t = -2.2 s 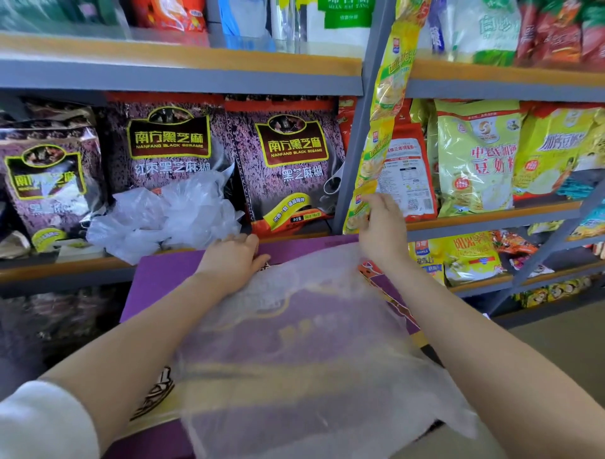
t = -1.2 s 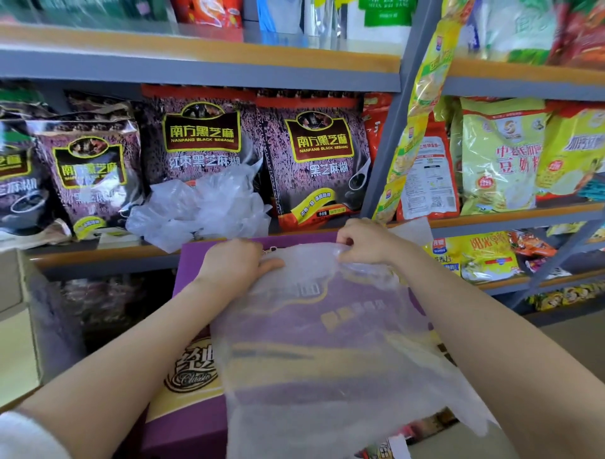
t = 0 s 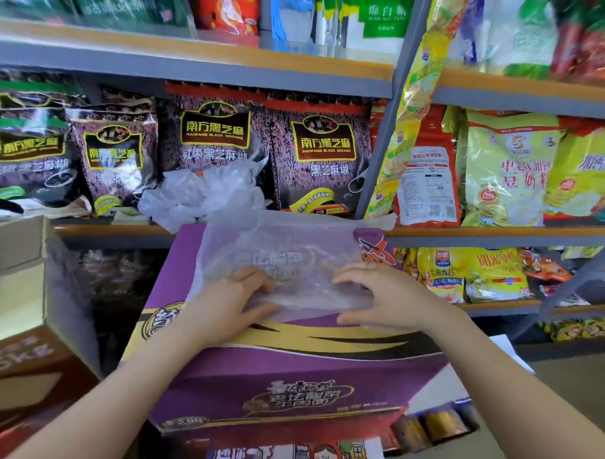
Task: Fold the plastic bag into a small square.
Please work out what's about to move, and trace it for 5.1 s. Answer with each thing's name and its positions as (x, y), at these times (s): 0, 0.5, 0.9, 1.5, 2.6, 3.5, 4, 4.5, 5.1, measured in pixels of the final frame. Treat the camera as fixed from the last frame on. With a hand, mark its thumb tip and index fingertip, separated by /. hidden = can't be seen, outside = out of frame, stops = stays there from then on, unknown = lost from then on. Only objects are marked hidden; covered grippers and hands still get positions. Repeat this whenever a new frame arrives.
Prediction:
translucent white plastic bag: (288, 265) (288, 268) (300, 269) (289, 271) (271, 265) (299, 269) (302, 277) (282, 273) (277, 264)
left hand: (278, 306)/(273, 292) (223, 286)/(240, 267) (305, 289)/(311, 286) (225, 302)/(199, 275) (313, 294)/(315, 279) (322, 294)/(311, 293) (322, 323)/(295, 280) (241, 279)/(210, 260) (218, 246)/(213, 228)
right hand: (332, 315)/(327, 279) (397, 269)/(383, 268) (423, 291)/(415, 284) (335, 291)/(325, 283) (381, 291)/(376, 275) (434, 279)/(433, 279) (345, 334)/(332, 291) (326, 331)/(309, 277) (239, 304)/(238, 270)

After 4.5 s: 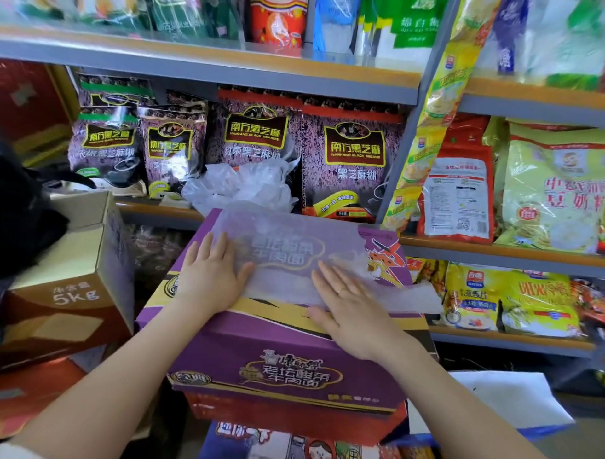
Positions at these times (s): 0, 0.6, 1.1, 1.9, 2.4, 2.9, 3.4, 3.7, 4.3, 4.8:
translucent white plastic bag: (288, 257) (288, 251) (270, 250) (272, 274) (280, 277) (287, 278) (289, 275) (284, 276) (301, 281) (283, 276)
left hand: (252, 258)/(230, 240) (239, 230)/(238, 215) (215, 294)/(236, 273) (201, 242)/(215, 261) (203, 266)/(193, 253) (253, 279)/(251, 244) (260, 282)/(265, 241) (258, 291)/(274, 245) (298, 288)/(286, 247) (358, 332)/(346, 262)
right hand: (315, 308)/(313, 265) (247, 279)/(252, 251) (295, 280)/(291, 279) (300, 270)/(319, 277) (300, 241)/(300, 249) (309, 247)/(315, 250) (314, 239)/(315, 228) (270, 273)/(285, 241) (332, 295)/(372, 256) (409, 284)/(415, 272)

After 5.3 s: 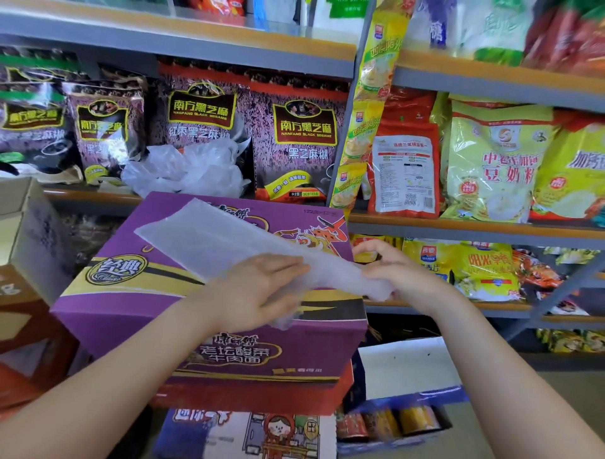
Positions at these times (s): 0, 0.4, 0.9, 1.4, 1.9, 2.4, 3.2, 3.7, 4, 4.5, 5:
translucent white plastic bag: (246, 254) (287, 264) (285, 270) (281, 248) (275, 247) (274, 246) (271, 237) (262, 236) (257, 237) (261, 240) (255, 228)
left hand: (306, 303)/(311, 261) (282, 346)/(314, 296) (266, 287)/(257, 268) (258, 254)/(262, 257) (235, 265)/(249, 265) (272, 192)/(273, 203) (267, 205)/(257, 216) (249, 239)/(258, 215) (263, 254)/(247, 215) (266, 267)/(247, 218) (264, 266)/(246, 218)
right hand: (356, 275)/(348, 255) (344, 279)/(338, 274) (304, 246)/(303, 254) (286, 205)/(284, 204) (268, 201)/(266, 196) (288, 190)/(279, 186) (288, 206)/(289, 221) (283, 204)/(295, 209) (273, 213)/(279, 190) (254, 210)/(269, 191) (262, 246)/(268, 219)

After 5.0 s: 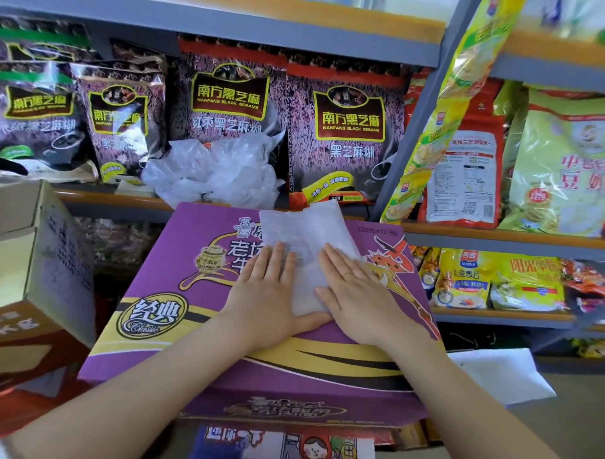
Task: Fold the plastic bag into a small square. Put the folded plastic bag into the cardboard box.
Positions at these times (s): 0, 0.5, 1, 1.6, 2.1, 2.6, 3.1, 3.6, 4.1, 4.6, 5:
translucent white plastic bag: (310, 260) (319, 267) (329, 269) (348, 318) (341, 312) (337, 313) (338, 310) (347, 322) (377, 416) (510, 401) (483, 377)
left hand: (333, 320)/(295, 243) (334, 319)/(297, 246) (323, 328)/(317, 297) (309, 318)/(288, 332) (305, 311)/(284, 285) (343, 352)/(314, 274) (336, 302)/(324, 262) (352, 339)/(340, 285) (327, 421)/(350, 411) (453, 450)/(442, 437) (443, 371)/(432, 366)
right hand: (323, 287)/(321, 244) (348, 315)/(335, 288) (372, 286)/(372, 295) (381, 305)/(398, 331) (374, 284)/(392, 310) (359, 293)/(353, 254) (354, 306)/(349, 269) (363, 320)/(341, 284) (417, 411)/(404, 384) (548, 404)/(550, 411) (503, 373)/(504, 373)

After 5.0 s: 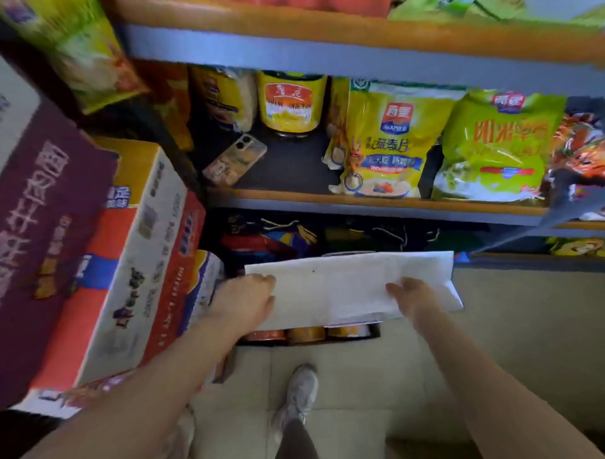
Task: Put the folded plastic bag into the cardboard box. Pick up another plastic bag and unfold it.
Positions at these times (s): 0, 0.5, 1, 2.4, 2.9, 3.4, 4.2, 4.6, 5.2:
translucent white plastic bag: (364, 289) (342, 290) hidden hidden hidden hidden hidden hidden hidden
left hand: (274, 287)/(267, 278) (289, 270)/(285, 269) (210, 239)/(198, 235) outside outside outside unknown
right hand: (388, 286)/(396, 284) (357, 280)/(361, 285) (325, 207)/(322, 215) outside unknown

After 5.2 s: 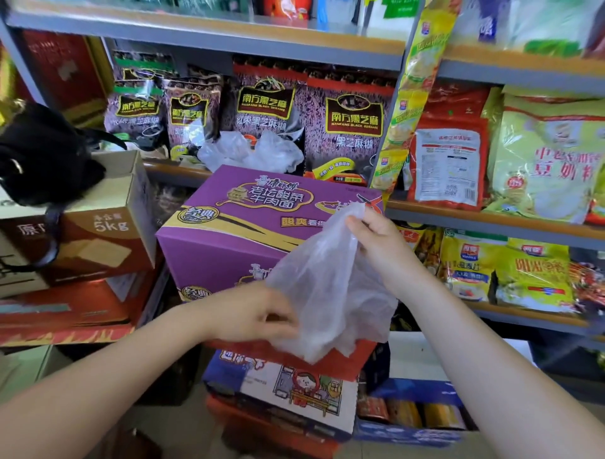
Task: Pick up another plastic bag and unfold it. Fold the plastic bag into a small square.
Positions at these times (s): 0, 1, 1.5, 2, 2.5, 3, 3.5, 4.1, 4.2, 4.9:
crumpled translucent plastic bag: (331, 289) (336, 312) (297, 309) (290, 261) (286, 164) (277, 167) (292, 165) (301, 168) (299, 167) (296, 157)
left hand: (302, 329)/(289, 330) (285, 215)/(285, 225) (292, 215)/(282, 215) (278, 195)/(273, 197) (253, 110)/(257, 129) (237, 151)/(239, 156) (279, 180)/(286, 150) (284, 179)/(285, 176) (284, 173)/(281, 174) (283, 142)/(270, 148)
right hand: (346, 218)/(336, 228) (349, 218)/(343, 224) (291, 198)/(293, 202) (305, 156)/(304, 154) (260, 93)/(272, 87) (318, 193)/(320, 187) (315, 169)/(310, 163) (379, 186)/(377, 183) (379, 177)/(367, 177) (357, 132)/(368, 133)

